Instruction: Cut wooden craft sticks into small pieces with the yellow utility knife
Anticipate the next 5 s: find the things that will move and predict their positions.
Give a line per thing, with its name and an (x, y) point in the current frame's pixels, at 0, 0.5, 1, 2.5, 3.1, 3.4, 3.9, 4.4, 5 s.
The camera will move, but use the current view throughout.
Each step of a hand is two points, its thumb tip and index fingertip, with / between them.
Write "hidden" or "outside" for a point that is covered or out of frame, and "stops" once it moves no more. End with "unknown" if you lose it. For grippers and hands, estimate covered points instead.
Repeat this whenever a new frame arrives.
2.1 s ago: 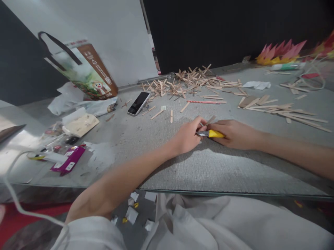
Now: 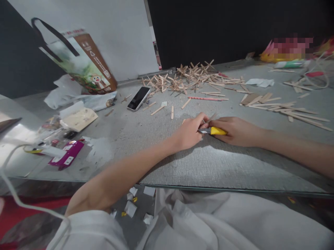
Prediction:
yellow and black utility knife: (216, 131) (216, 131) (216, 131) (225, 116) (226, 114) (228, 113) (234, 112) (237, 83) (202, 117)
wooden craft stick: (210, 119) (210, 119) (210, 120) (198, 116) (198, 105) (199, 102) (200, 105) (172, 101) (161, 91)
left hand: (204, 130)/(210, 126) (204, 130)/(210, 126) (207, 128)/(210, 127) (203, 113)/(200, 116) (203, 108)/(197, 108) (203, 107)/(200, 107) (203, 109)/(203, 107) (177, 101)/(177, 100) (165, 96)/(162, 94)
right hand: (213, 135)/(209, 132) (213, 134)/(209, 132) (213, 135)/(208, 132) (214, 118)/(211, 110) (215, 116)/(213, 112) (218, 113)/(215, 111) (228, 111)/(216, 110) (228, 90)/(234, 95) (201, 120)/(193, 120)

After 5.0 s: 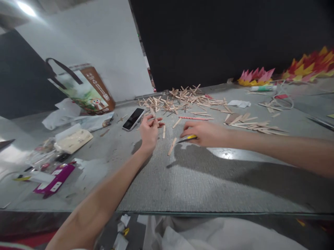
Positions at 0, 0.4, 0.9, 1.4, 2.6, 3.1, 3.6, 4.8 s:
yellow and black utility knife: (190, 138) (177, 143) (183, 125) (185, 117) (185, 121) (196, 119) (205, 130) (200, 131)
wooden craft stick: (153, 115) (159, 118) (166, 121) (172, 123) (174, 128) (178, 125) (177, 120) (180, 120)
short wooden craft stick piece: (172, 147) (170, 150) (173, 131) (176, 124) (177, 129) (187, 134) (198, 141) (198, 141)
left hand: (157, 119)/(155, 117) (162, 122)/(160, 119) (171, 123)/(168, 121) (178, 124)/(174, 122) (180, 129)/(176, 127) (184, 131)/(180, 125) (184, 127)/(179, 127) (180, 125)/(182, 137)
right hand: (189, 140)/(183, 140) (178, 150)/(179, 147) (176, 132)/(184, 136) (178, 122)/(193, 123) (178, 128)/(192, 130) (190, 127)/(207, 125) (193, 133)/(198, 136) (190, 129)/(199, 136)

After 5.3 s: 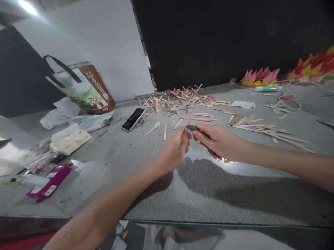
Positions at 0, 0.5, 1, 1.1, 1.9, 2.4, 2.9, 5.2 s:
yellow and black utility knife: (204, 135) (204, 140) (205, 152) (204, 151) (204, 152) (205, 147) (203, 138) (198, 135)
left hand: (189, 132)/(189, 141) (187, 132)/(187, 142) (185, 138)/(186, 142) (184, 137)/(185, 142) (186, 133)/(185, 141) (185, 129)/(184, 142) (191, 130)/(187, 143) unknown
right hand: (194, 133)/(203, 143) (193, 136)/(203, 145) (189, 137)/(196, 147) (188, 138)/(196, 148) (187, 137)/(196, 148) (187, 135)/(196, 144) (193, 137)/(202, 142) (188, 134)/(187, 131)

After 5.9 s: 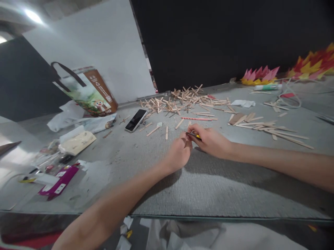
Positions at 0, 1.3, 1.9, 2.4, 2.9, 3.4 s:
yellow and black utility knife: (197, 137) (208, 140) (203, 123) (206, 119) (203, 123) (203, 123)
wooden craft stick: (188, 128) (174, 118) (177, 122) (181, 122) (181, 126) (182, 125)
short wooden craft stick piece: hidden (202, 150) (190, 132) (189, 126) (187, 129) (187, 130)
left hand: (190, 140)/(190, 143) (178, 122)/(180, 130) (181, 129)/(182, 124) (184, 130)/(185, 125) (184, 134)/(185, 127) (184, 135)/(185, 127)
right hand: (190, 136)/(188, 133) (208, 150)/(211, 149) (191, 131)/(193, 133) (190, 125)/(194, 127) (190, 129)/(196, 133) (189, 129)/(196, 133)

